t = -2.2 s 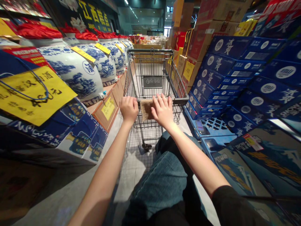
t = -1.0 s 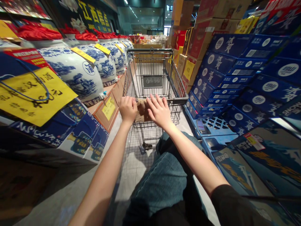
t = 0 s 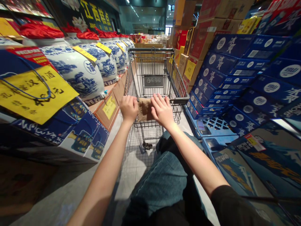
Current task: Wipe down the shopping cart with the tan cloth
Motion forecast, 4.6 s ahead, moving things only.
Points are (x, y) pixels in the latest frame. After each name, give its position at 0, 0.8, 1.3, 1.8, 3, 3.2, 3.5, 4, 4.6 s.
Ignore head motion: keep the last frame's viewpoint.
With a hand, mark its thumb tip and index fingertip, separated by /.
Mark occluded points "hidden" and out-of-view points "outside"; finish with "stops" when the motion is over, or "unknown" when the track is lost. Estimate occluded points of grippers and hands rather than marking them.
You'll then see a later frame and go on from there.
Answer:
tan cloth: (147, 109) (148, 109) (148, 109) (163, 108) (133, 107) (134, 107) (130, 107) (129, 110) (130, 106)
left hand: (134, 99)/(137, 102) (134, 98)/(136, 102) (134, 99)/(137, 98) (167, 102)/(165, 100) (130, 97)/(133, 99) (132, 98)/(131, 96) (133, 99)/(133, 99) (138, 100)/(138, 99) (132, 99)/(133, 94)
right hand: (153, 107)/(151, 98) (152, 109)/(152, 98) (156, 107)/(154, 96) (176, 98)/(172, 97) (174, 99)/(170, 99) stops

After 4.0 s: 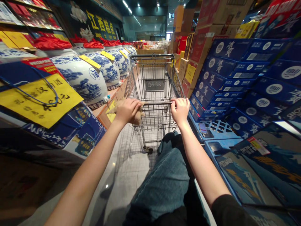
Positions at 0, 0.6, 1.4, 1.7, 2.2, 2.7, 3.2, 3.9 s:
tan cloth: (130, 114) (131, 110) (137, 112) (132, 106) (131, 102) (133, 106) (124, 103) (132, 106)
left hand: (139, 104)/(139, 103) (133, 104)/(134, 98) (134, 105)/(137, 100) (128, 97)/(130, 98) (125, 94)/(122, 92) (131, 105)/(133, 100) (122, 108)/(127, 103) (127, 113)/(131, 99)

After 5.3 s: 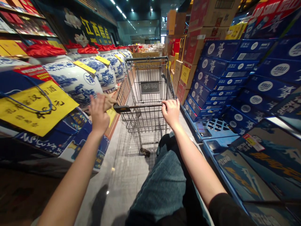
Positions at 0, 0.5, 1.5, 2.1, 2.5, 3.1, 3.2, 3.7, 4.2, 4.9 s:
tan cloth: (108, 101) (112, 103) (120, 111) (121, 112) (120, 113) (128, 112) (130, 111) (120, 110) (125, 113) (129, 113)
left hand: (106, 114)/(104, 96) (119, 109)/(116, 106) (115, 110)/(119, 106) (119, 111)/(119, 110) (121, 113)/(122, 111) (128, 110)/(123, 112) (126, 110)/(123, 112) (116, 109)/(123, 106) (126, 112)/(122, 111) (127, 110)/(125, 112)
right hand: (163, 105)/(160, 105) (163, 105)/(160, 105) (163, 105)/(160, 105) (163, 106)/(160, 105) (166, 105)/(163, 104) (169, 104)/(166, 104) stops

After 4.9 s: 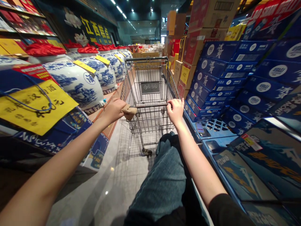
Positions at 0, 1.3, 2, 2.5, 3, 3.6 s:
tan cloth: (129, 112) (132, 108) (133, 113) (135, 112) (132, 104) (135, 103)
left hand: (127, 110)/(125, 111) (133, 106)/(131, 108) (132, 111)/(133, 105) (135, 111)/(136, 106) (134, 104)/(130, 106) (135, 102)/(132, 105)

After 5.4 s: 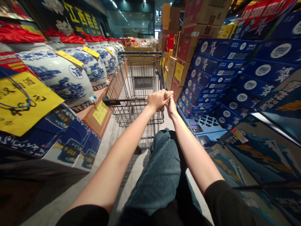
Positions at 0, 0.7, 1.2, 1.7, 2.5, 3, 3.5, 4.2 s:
tan cloth: (166, 99) (130, 98) (127, 114) (126, 115) (125, 114) (131, 120) (124, 110) (123, 109)
metal wire shopping cart: (139, 92) (136, 92) (135, 98) (138, 98) stops
left hand: (170, 97)/(163, 95) (127, 94)/(128, 83) (127, 110)/(130, 111) (122, 104)/(126, 112) (122, 111)/(126, 109) (133, 104)/(131, 110) (118, 99)/(124, 103) (120, 95)/(124, 102)
right hand: (172, 93)/(162, 93) (141, 104)/(139, 99) (151, 97)/(150, 91) (145, 99)/(148, 95) (146, 99)/(150, 96) (148, 100)/(152, 96) (144, 99)/(148, 96) (141, 103)/(140, 98)

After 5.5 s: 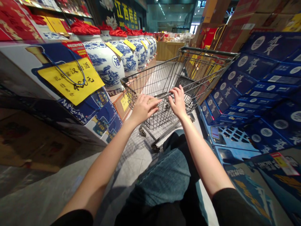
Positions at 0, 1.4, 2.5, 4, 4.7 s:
tan cloth: (151, 109) (147, 106) (154, 103) (144, 107) (154, 104)
left hand: (158, 108)/(160, 102) (152, 107)/(149, 105) (166, 95)/(159, 100) (147, 111)/(150, 112) (160, 97)/(157, 98)

